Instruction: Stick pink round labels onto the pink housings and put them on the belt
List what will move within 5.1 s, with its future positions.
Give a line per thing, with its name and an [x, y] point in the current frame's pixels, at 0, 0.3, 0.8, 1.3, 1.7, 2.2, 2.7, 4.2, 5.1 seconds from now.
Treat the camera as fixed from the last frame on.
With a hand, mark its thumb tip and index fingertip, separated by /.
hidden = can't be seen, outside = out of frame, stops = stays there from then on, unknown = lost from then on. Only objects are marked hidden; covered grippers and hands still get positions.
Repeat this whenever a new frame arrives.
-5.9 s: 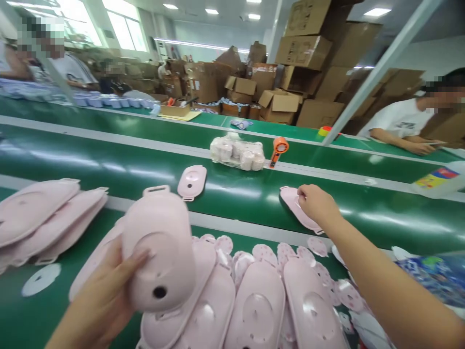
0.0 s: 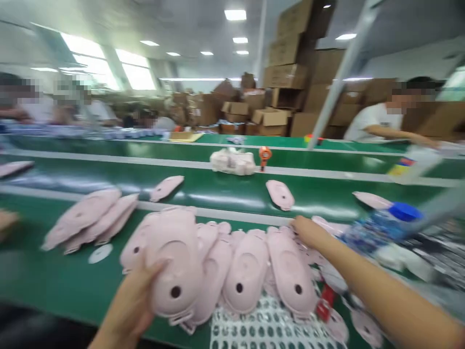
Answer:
pink oval housing: [173, 264] [186, 268] [231, 271] [239, 264] [246, 262] [232, 199] [274, 197] stops
pink oval housing: [166, 188] [166, 188] [166, 188] [166, 188] [166, 188] [166, 188] [203, 188] [235, 206] [221, 189]
pink round label: hidden hidden [231, 261] [239, 258] [247, 256] [233, 195] [274, 194] stops
pink round label: hidden hidden hidden hidden hidden hidden hidden [236, 206] [220, 186]
left hand: [169, 255]/[159, 238] [177, 257]/[176, 237] [217, 265]/[224, 240] [237, 261]/[232, 232] [249, 254]/[246, 226] [230, 197]/[229, 186] [219, 182]/[215, 183] [235, 212]/[230, 199] [218, 186]/[211, 179]
right hand: [282, 224]/[285, 222] [297, 228]/[295, 234] [244, 265]/[230, 266] [243, 268]/[235, 268] [250, 261]/[245, 259] [346, 333]/outside [297, 229]/[291, 226] [245, 209]/[236, 205] [313, 261]/[315, 272]

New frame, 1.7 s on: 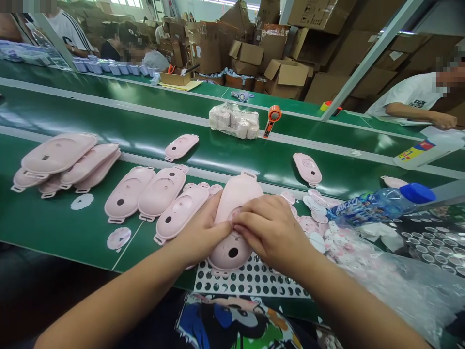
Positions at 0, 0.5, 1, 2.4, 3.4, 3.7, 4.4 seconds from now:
pink oval housing: [235, 223] [228, 161] [273, 165] stops
pink oval housing: [181, 146] [181, 146] [195, 147] [231, 171] [216, 148] [217, 147] [233, 149]
pink round label: [237, 218] [229, 157] [274, 163] stops
pink round label: hidden hidden hidden [233, 163] [216, 145] [218, 145] [234, 147]
left hand: [240, 217]/[240, 189] [226, 157]/[226, 146] [215, 141]/[211, 143] [230, 172]/[226, 159] [213, 145]/[206, 135] [223, 138]/[217, 135] [282, 216]/[271, 197]
right hand: [240, 224]/[235, 221] [319, 289]/[317, 302] [289, 199]/[284, 196] [242, 170]/[233, 164] [302, 229]/[302, 238] [311, 223]/[301, 216] [304, 209]/[304, 213]

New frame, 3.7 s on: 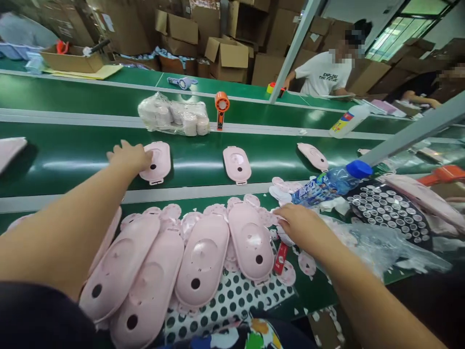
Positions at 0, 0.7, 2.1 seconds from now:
pink oval housing: [155, 162] [177, 162] [177, 162]
pink oval housing: [251, 240] [257, 239] [242, 235]
pink round label: [155, 159] [177, 159] [177, 159]
pink round label: hidden [276, 212] [243, 237]
left hand: [163, 148]/[155, 144] [253, 226]/[238, 205] [235, 240]/[219, 204]
right hand: [282, 221]/[272, 215] [272, 207]/[274, 212] [248, 227]/[247, 195]

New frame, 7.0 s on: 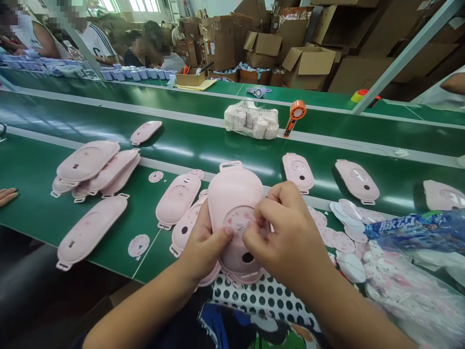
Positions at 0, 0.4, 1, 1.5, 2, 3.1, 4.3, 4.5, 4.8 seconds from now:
pink oval housing: [237, 219] [241, 225] [233, 158] [331, 164] stops
pink oval housing: [178, 199] [178, 199] [178, 199] [178, 199] [171, 170] [225, 194] [249, 226] [255, 244] [264, 245]
pink round label: [240, 224] [242, 219] [234, 155] [336, 157] stops
pink round label: hidden hidden hidden [271, 207] [273, 205] [251, 204] [274, 209] [276, 212] [291, 216]
left hand: [233, 225]/[222, 193] [239, 221]/[232, 189] [227, 148]/[223, 148] [171, 190]/[161, 193] [177, 174]/[169, 161] [230, 207]/[221, 179] [209, 219]/[238, 201] [233, 230]/[255, 219] [257, 237]/[255, 208]
right hand: [258, 222]/[263, 232] [250, 224]/[244, 230] [309, 221]/[304, 208] [284, 210]/[281, 203] [281, 207]/[273, 196] [255, 208]/[248, 191] [283, 198]/[274, 205] [278, 204]/[270, 211] [295, 211]/[278, 216]

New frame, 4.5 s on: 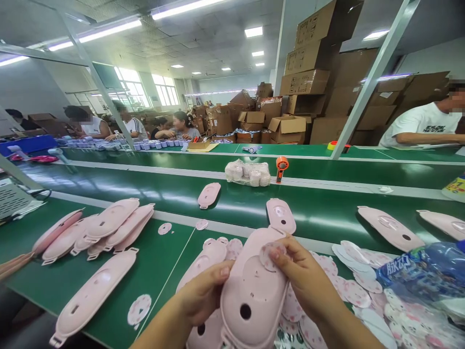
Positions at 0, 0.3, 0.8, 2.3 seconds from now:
pink oval housing: [254, 288] [265, 292] [255, 277] [244, 235]
pink round label: [271, 256] [282, 258] [262, 278] [245, 228]
left hand: [235, 273]/[255, 264] [256, 282]/[255, 254] [254, 292]/[239, 251] [243, 227]/[240, 212]
right hand: [269, 247]/[267, 255] [281, 252]/[272, 259] [271, 287]/[264, 279] [322, 292]/[310, 282]

